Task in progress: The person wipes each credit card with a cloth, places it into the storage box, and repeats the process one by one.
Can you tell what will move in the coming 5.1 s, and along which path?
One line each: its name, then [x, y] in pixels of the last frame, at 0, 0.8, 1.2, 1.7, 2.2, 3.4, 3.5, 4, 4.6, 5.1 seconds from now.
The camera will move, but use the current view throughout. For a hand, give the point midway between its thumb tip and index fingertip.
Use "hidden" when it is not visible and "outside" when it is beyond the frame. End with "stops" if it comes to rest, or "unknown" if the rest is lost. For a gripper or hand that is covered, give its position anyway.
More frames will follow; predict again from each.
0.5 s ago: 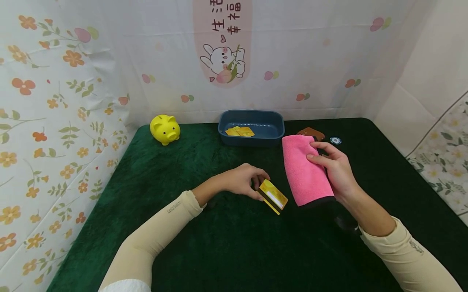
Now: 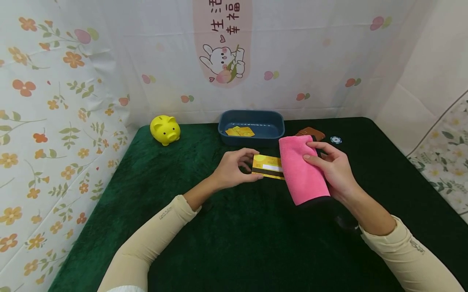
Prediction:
yellow credit card: [268, 167] [261, 155] [261, 153] [260, 155] [258, 154] [262, 150] [262, 151] [257, 154] [256, 146] [255, 145]
pink cloth: [302, 170] [298, 171] [293, 170] [289, 170] [283, 170] [296, 177] [296, 177] [297, 167] stops
left hand: [263, 167] [257, 156] [257, 154] [261, 156] [264, 157] [257, 151] [255, 152] [249, 153] [245, 144] [245, 146]
right hand: [310, 149] [302, 151] [298, 151] [293, 151] [287, 152] [296, 161] [297, 160] [302, 150] stops

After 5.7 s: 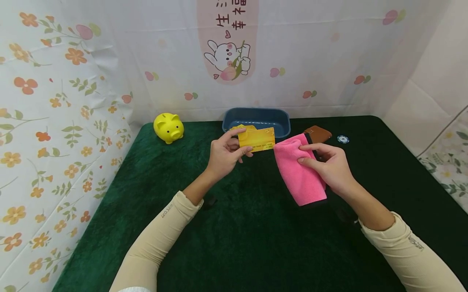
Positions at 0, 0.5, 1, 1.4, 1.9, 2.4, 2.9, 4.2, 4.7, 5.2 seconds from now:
yellow credit card: [257, 140] [260, 140] [261, 148] [261, 149] [260, 153] [258, 155] hidden [257, 150] [248, 131] [247, 125]
pink cloth: [300, 170] [302, 167] [300, 166] [297, 166] [292, 165] [284, 166] [282, 169] [291, 159] [296, 159] [303, 174]
left hand: [252, 139] [253, 142] [256, 150] [258, 150] [260, 152] [263, 153] [263, 153] [253, 148] [243, 133] [243, 125]
right hand: [303, 152] [307, 148] [306, 147] [301, 147] [295, 147] [289, 148] [286, 152] [295, 142] [301, 141] [306, 156]

